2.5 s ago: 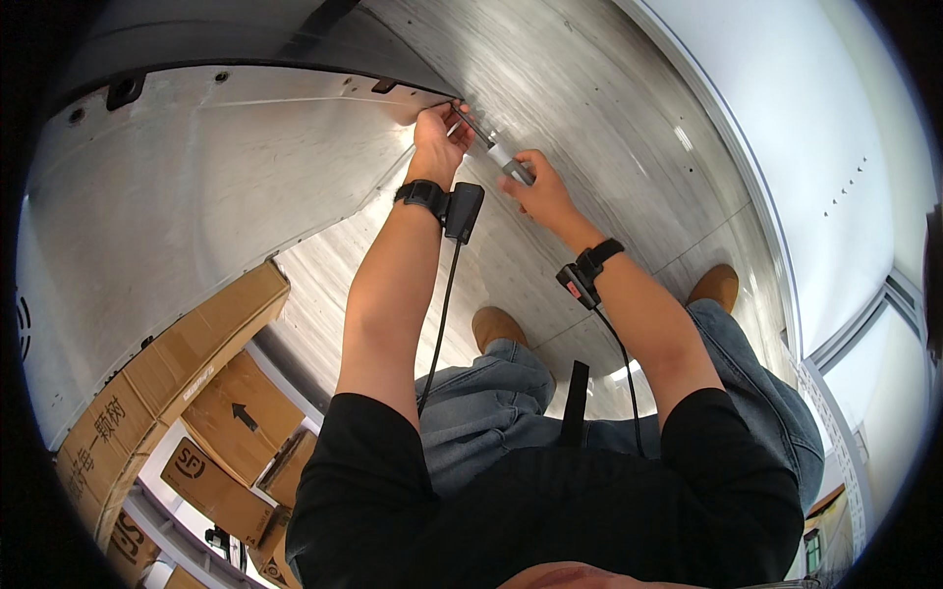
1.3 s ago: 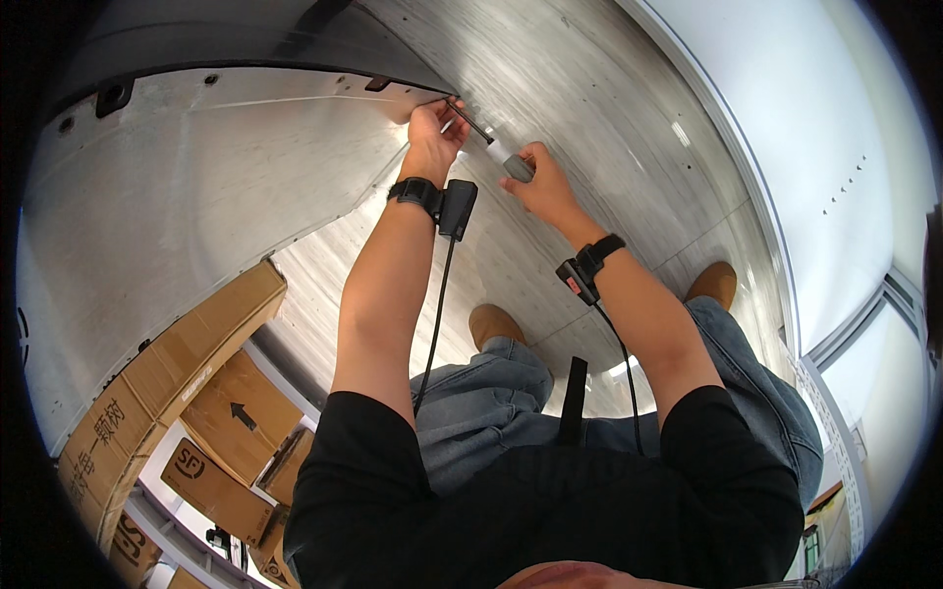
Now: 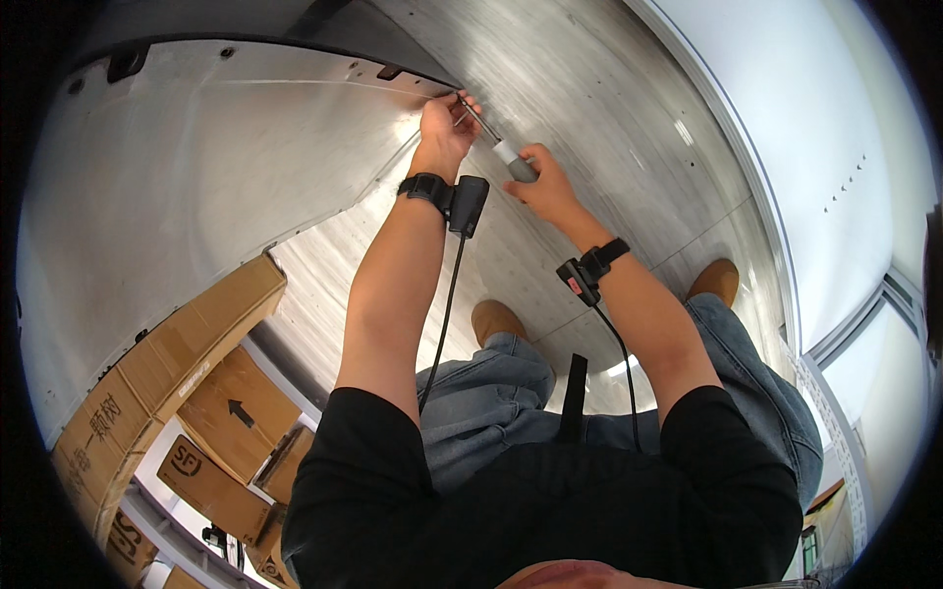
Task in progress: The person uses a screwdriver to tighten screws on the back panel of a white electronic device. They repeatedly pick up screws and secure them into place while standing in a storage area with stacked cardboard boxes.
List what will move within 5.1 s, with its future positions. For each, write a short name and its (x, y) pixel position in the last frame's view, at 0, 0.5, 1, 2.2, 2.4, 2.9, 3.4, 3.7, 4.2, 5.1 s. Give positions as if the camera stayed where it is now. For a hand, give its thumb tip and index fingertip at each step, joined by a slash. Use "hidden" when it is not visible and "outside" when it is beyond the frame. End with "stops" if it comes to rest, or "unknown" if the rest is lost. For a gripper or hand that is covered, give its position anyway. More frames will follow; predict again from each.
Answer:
gray and white screwdriver: (504, 150) (635, 163) (764, 256) (764, 236) (697, 235) (239, 501) (139, 489) (138, 490) (131, 478) (154, 451)
small metal screw: (460, 97) (615, 80) (805, 177) (830, 307) stops
left hand: (454, 96)/(463, 92) (599, 73)/(609, 72) (792, 169)/(788, 163) (785, 153)/(781, 131) (698, 124)/(684, 71) (131, 448)/(112, 390) (67, 431)/(51, 381) (67, 426)/(51, 379) (63, 408)/(54, 365) (119, 444)/(116, 402)
right hand: (503, 183)/(519, 160) (632, 194)/(633, 181) (746, 273)/(750, 265) (742, 289)/(738, 248) (701, 315)/(685, 242) (339, 571)/(286, 504) (215, 560)/(157, 501) (205, 563)/(150, 500) (192, 563)/(147, 492) (200, 497)/(188, 449)

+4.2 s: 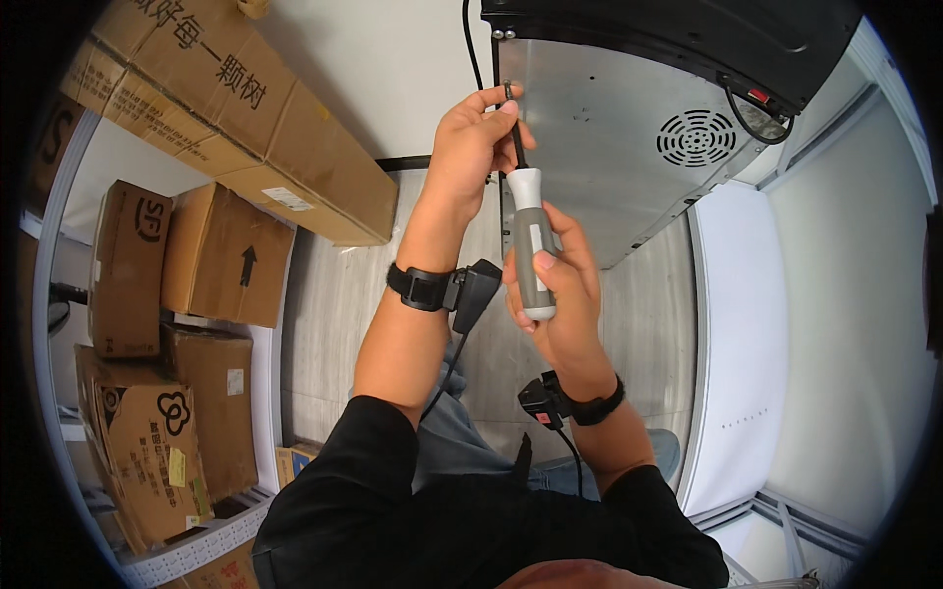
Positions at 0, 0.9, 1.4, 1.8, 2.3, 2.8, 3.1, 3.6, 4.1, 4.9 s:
gray and white screwdriver: (525, 187) (505, 201) (511, 194) (506, 195) (509, 195) (506, 194) (507, 195) (510, 195) (512, 196) (529, 199)
left hand: (511, 102)/(521, 94) (515, 170)/(520, 164) (522, 181)/(525, 161) (505, 173)/(522, 165) (517, 178)/(518, 160) (514, 183)/(510, 152) (510, 180)/(503, 146) (509, 172)/(508, 143) (508, 183)/(508, 144) (505, 82)/(533, 100)
right hand: (536, 254)/(531, 205) (484, 248)/(491, 227) (490, 259)/(492, 240) (503, 254)/(485, 220) (495, 265)/(483, 226) (490, 267)/(486, 228) (487, 271)/(491, 225) (510, 268)/(496, 230) (520, 256)/(496, 225) (521, 270)/(531, 226)

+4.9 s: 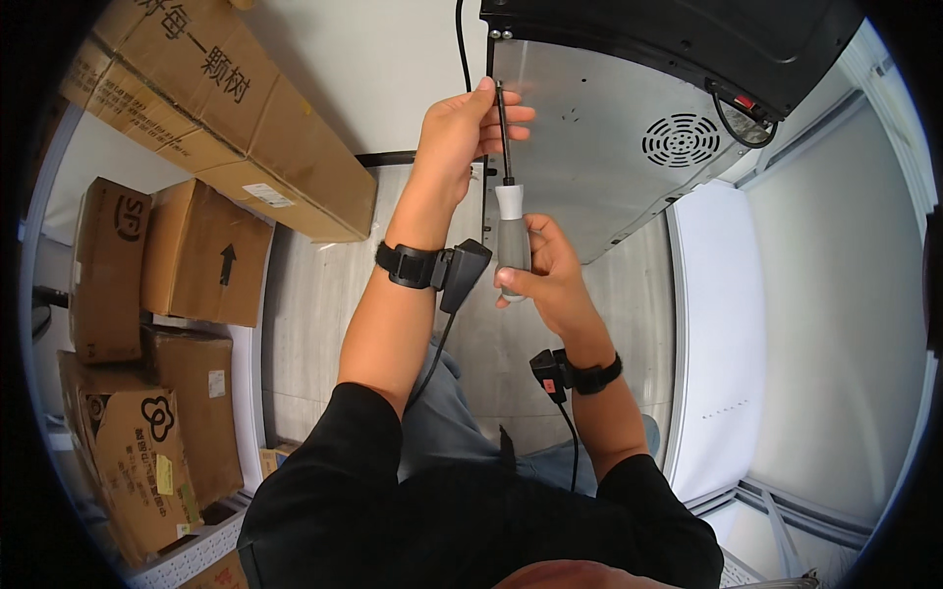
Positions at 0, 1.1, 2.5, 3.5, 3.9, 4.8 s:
gray and white screwdriver: (510, 199) (653, 312) (708, 332) (692, 279) (655, 282) (572, 240)
small metal screw: (498, 82) (662, 242) (725, 299) hidden hidden hidden
left hand: (488, 82)/(515, 100) (663, 230)/(661, 236) (725, 298)/(723, 295) (705, 231)/(701, 239) (651, 209)/(649, 215) (566, 179)/(574, 183)
right hand: (501, 269)/(511, 225) (660, 338)/(645, 327) (705, 342)/(698, 339) (695, 299)/(683, 292) (662, 308)/(643, 298) (582, 268)/(569, 255)

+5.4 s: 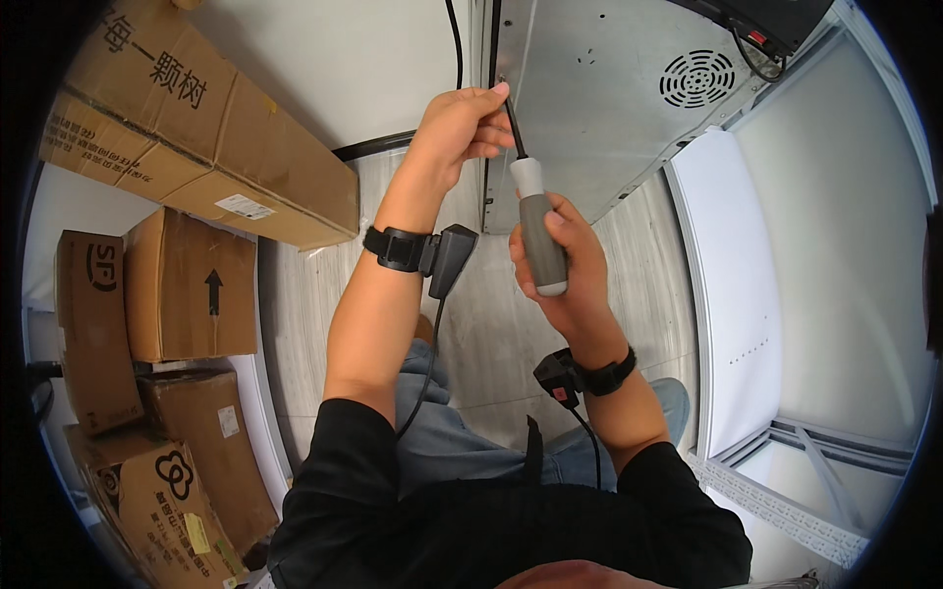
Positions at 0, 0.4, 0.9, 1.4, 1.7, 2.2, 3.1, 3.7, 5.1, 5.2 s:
gray and white screwdriver: (526, 175) (522, 180) (513, 182) (519, 181) (511, 183) (515, 180) (519, 185) (634, 267) (752, 349) (750, 348)
small metal screw: (501, 78) (501, 78) (501, 78) (501, 78) (501, 78) (501, 78) (509, 81) (636, 186) (766, 316) (765, 317)
left hand: (504, 86)/(508, 106) (526, 100)/(516, 100) (508, 98)/(515, 96) (521, 105)/(518, 98) (515, 104)/(518, 98) (510, 104)/(514, 96) (513, 79)/(512, 100) (626, 170)/(630, 179) (757, 312)/(757, 312) (756, 313)/(757, 312)
right hand: (551, 213)/(525, 197) (503, 221)/(517, 207) (523, 226)/(504, 209) (516, 230)/(500, 205) (504, 232)/(501, 207) (530, 224)/(500, 207) (499, 241)/(515, 217) (638, 302)/(632, 285) (748, 356)/(741, 355) (746, 354)/(739, 354)

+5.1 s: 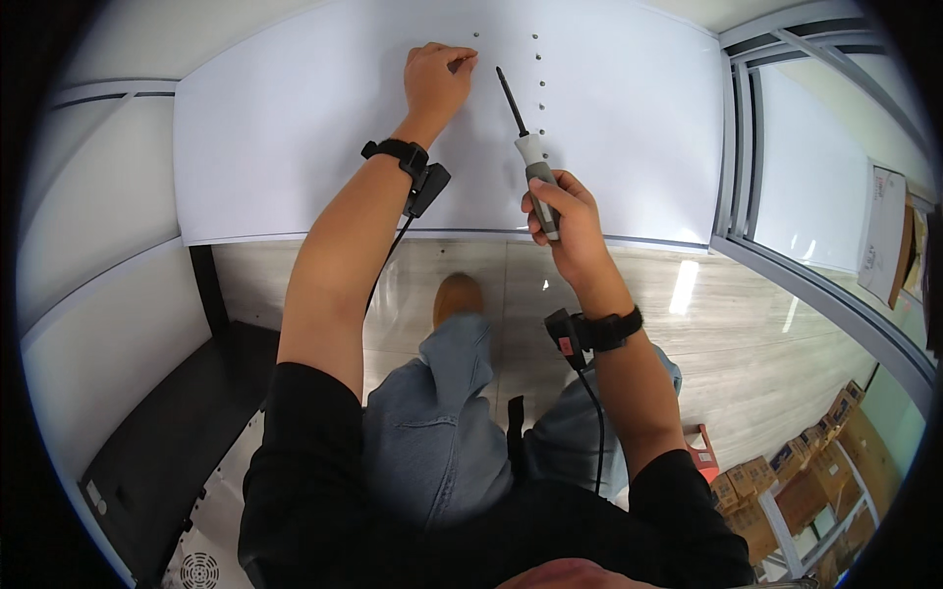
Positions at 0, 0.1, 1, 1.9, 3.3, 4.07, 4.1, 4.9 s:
gray and white screwdriver: (529, 149) (528, 146) (354, 352) (342, 536) (324, 509) (327, 499) stops
small metal screw: (477, 54) (480, 55) (570, 36) stops
left hand: (471, 59)/(473, 56) (476, 58)/(475, 53) (234, 312)/(267, 289) (295, 530)/(289, 517) (267, 501)/(265, 490) (277, 495)/(267, 481) stops
right hand: (536, 180)/(534, 180) (533, 178)/(532, 178) (396, 382)/(387, 357) (360, 543)/(350, 525) (342, 521)/(337, 509) (351, 513)/(334, 490) (349, 516)/(334, 492) (345, 512)/(336, 499)

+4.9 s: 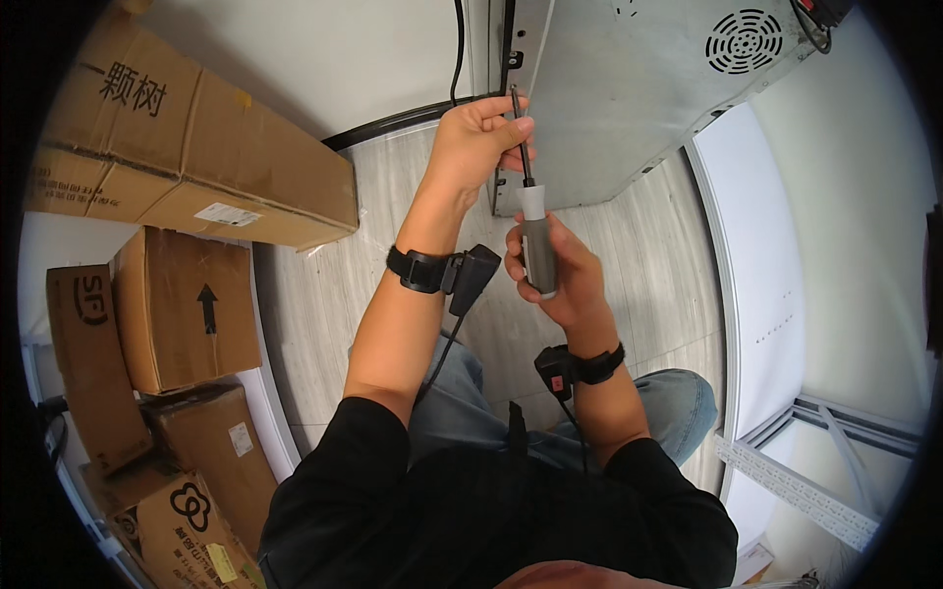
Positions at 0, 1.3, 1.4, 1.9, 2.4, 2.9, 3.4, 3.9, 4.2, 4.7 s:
gray and white screwdriver: (532, 200) (530, 198) (531, 198) (522, 196) (530, 209) (695, 227) (762, 301) (752, 337) (759, 344) (760, 342)
small metal screw: (513, 87) (513, 87) (513, 87) (514, 90) (521, 102) (615, 130) (762, 251) (772, 293) (776, 277) (778, 289)
left hand: (529, 118)/(528, 105) (531, 116)/(529, 113) (527, 114)/(529, 111) (516, 93)/(527, 110) (524, 98)/(533, 116) (617, 121)/(634, 131) (744, 233)/(740, 239) (758, 286)/(753, 289) (762, 272)/(759, 271) (762, 287)/(763, 285)
right hand: (554, 231)/(523, 215) (527, 237)/(528, 205) (536, 235)/(530, 204) (532, 236)/(526, 205) (535, 249)/(533, 213) (728, 239)/(702, 229) (772, 317)/(765, 307) (756, 352)/(750, 347) (760, 358)/(757, 353) (759, 354)/(758, 349)

